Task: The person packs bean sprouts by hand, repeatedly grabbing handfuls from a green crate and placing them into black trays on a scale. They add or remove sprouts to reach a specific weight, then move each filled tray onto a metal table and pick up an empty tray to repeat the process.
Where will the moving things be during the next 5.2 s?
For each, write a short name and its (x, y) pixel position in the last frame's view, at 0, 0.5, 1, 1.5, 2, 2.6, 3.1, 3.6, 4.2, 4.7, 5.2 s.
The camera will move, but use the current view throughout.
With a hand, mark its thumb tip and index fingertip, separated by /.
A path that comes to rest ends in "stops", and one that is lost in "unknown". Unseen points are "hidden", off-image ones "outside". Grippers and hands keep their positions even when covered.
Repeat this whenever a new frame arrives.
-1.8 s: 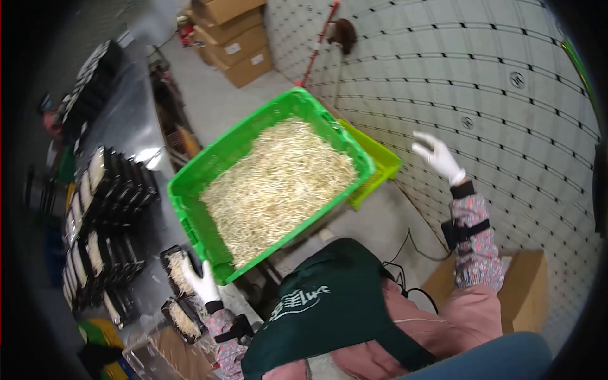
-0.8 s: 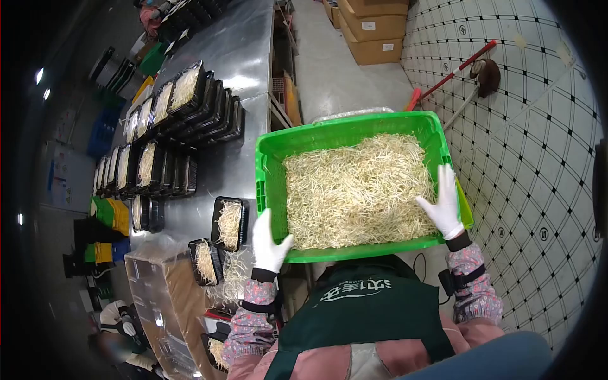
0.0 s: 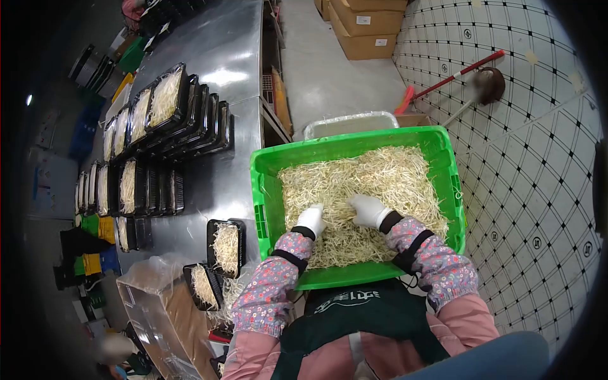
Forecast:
handful of bean sprouts: hidden hidden hidden (368, 185) (384, 193) (219, 361) (221, 366) (228, 370) (195, 344) (198, 350) (173, 279)
left hand: (322, 224)/(322, 202) (331, 237)/(331, 213) (284, 272)/(279, 261) (267, 353)/(260, 346) outside outside outside outside/(222, 378) outside outside/(223, 377) outside
right hand: (355, 219)/(348, 202) (357, 220)/(357, 191) (340, 240)/(327, 215) (359, 195)/(357, 179) (379, 197)/(375, 184) (229, 368)/(209, 357) outside (236, 372)/(217, 373) (199, 349)/(191, 340) (207, 358)/(197, 350) (175, 287)/(171, 277)

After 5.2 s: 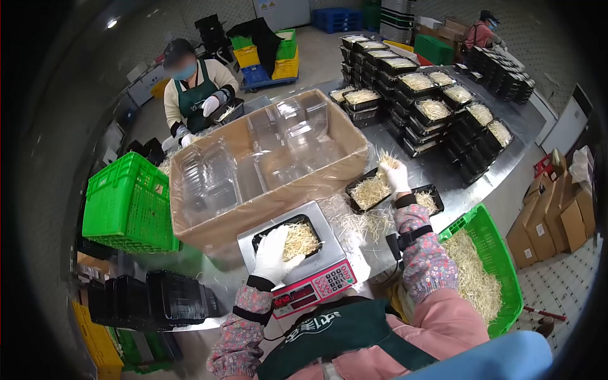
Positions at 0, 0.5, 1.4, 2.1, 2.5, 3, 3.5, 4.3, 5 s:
clear plastic lid: hidden hidden (275, 166) (281, 162) (330, 180) (307, 204) (292, 231) (289, 238) (293, 240)
handful of bean sprouts: (387, 161) (367, 188) hidden hidden hidden hidden hidden hidden hidden
left hand: (301, 256)/(287, 230) (290, 256)/(267, 224) (288, 250)/(269, 227) (284, 247)/(273, 232) (288, 239)/(282, 228) (243, 239)/(234, 224) (247, 244)/(242, 237) (268, 253)/(256, 237) (265, 241)/(263, 237)
right hand: (380, 164)/(383, 159) (378, 175)/(387, 168) (273, 174)/(276, 158) (299, 148)/(299, 146) (351, 163)/(349, 161) (336, 187)/(332, 182) (325, 220)/(327, 218) (301, 222)/(296, 208) (300, 216)/(309, 218)

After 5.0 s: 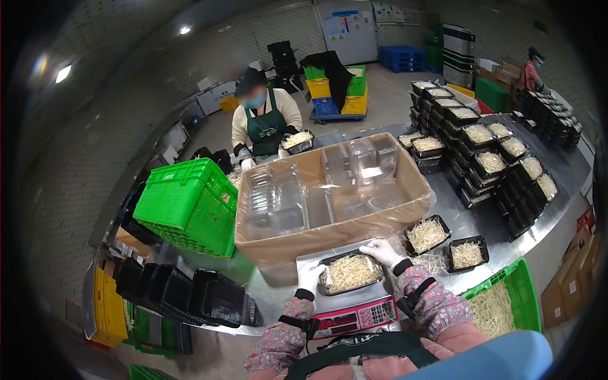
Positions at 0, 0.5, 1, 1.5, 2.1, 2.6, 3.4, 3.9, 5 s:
black tray of bean sprouts: (350, 272) (343, 270) (369, 258) (485, 159) (493, 149) stops
black tray of bean sprouts: (427, 235) (427, 235) (427, 235) (427, 235) (427, 235) (427, 231) (345, 270) (351, 276) (350, 274)
clear plastic lid: (350, 271) (343, 269) (367, 257) (485, 158) (493, 148) stops
left hand: (323, 267)/(321, 263) (320, 290)/(316, 290) (350, 263)/(344, 246) (352, 260)/(352, 251) (374, 264)/(376, 258) (317, 280)/(316, 272) (344, 286)/(349, 266) (349, 276)/(350, 254) (480, 339)/(492, 334)
right hand: (361, 250)/(368, 253) (369, 277)/(378, 274) (410, 251)/(407, 247) (497, 158)/(500, 162) (454, 209)/(457, 207) (451, 230)/(450, 227) (342, 285)/(355, 265) (433, 316)/(448, 299) (494, 355)/(509, 349)

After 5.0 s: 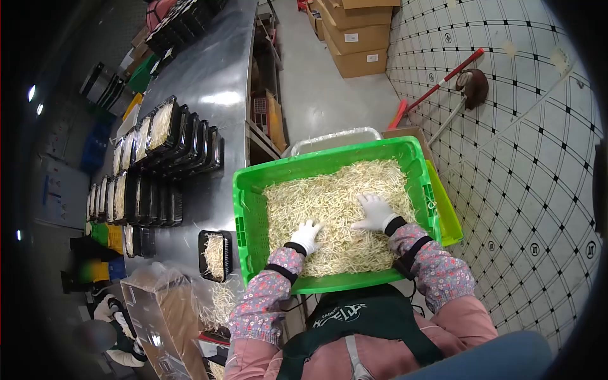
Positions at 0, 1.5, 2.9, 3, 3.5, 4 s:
black plastic tray: hidden hidden outside outside (192, 316) (219, 282)
left hand: (321, 246)/(324, 223) (225, 341)/(220, 335) outside outside (215, 337)/(209, 339) (233, 309)/(225, 308)
right hand: (353, 228)/(360, 194) (297, 274)/(270, 272) (287, 252)/(281, 240) (283, 246)/(279, 234) (292, 239)/(290, 225) (300, 263)/(282, 231)

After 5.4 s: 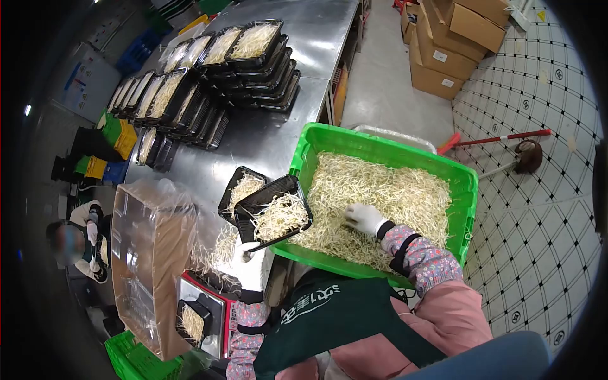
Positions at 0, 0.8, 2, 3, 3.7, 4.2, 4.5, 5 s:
black plastic tray: (273, 214) (301, 215) (230, 190) stops
left hand: (262, 250)/(255, 245) (286, 247)/(279, 244) (338, 236)/(342, 206) (394, 230)/(400, 197) (368, 263)/(381, 241) (373, 248)/(380, 230) (359, 215)/(371, 197) (340, 252)/(350, 244)
right hand: (345, 225)/(344, 216) (353, 181)/(349, 172) (419, 243)/(434, 214) (399, 230)/(413, 209) (399, 269)/(399, 245) (400, 249)/(401, 231) (419, 209)/(424, 191) (381, 195)/(395, 168)

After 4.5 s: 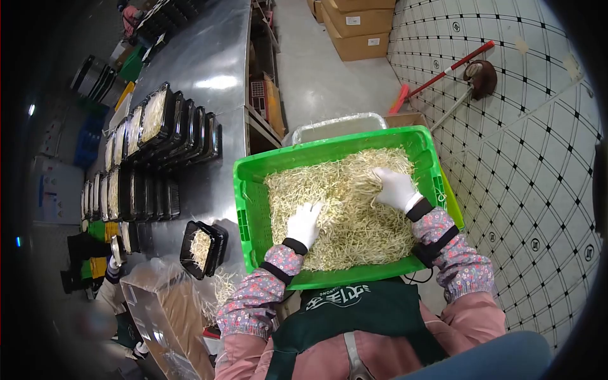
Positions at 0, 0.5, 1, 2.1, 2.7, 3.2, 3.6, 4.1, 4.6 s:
black plastic tray: (203, 249) (203, 249) (203, 249) (203, 249) (203, 249) (203, 249) (199, 250) (191, 253) (192, 250)
handful of bean sprouts: hidden hidden hidden (291, 218) (235, 233) (176, 269) (174, 264) stops
left hand: (318, 225)/(321, 204) (313, 267)/(320, 256) (265, 273)/(264, 263) (242, 316)/(240, 309) (214, 297)/(207, 291) (200, 275)/(198, 271) (192, 262)/(177, 264) (203, 263)/(174, 259) (201, 244)/(189, 237)
right hand: (373, 196)/(371, 175) (332, 197)/(335, 164) (318, 247)/(305, 230) (294, 227)/(292, 213) (250, 226)/(248, 218) (193, 265)/(181, 256) (194, 242)/(186, 221) (184, 245)/(179, 230) (264, 198)/(260, 186)

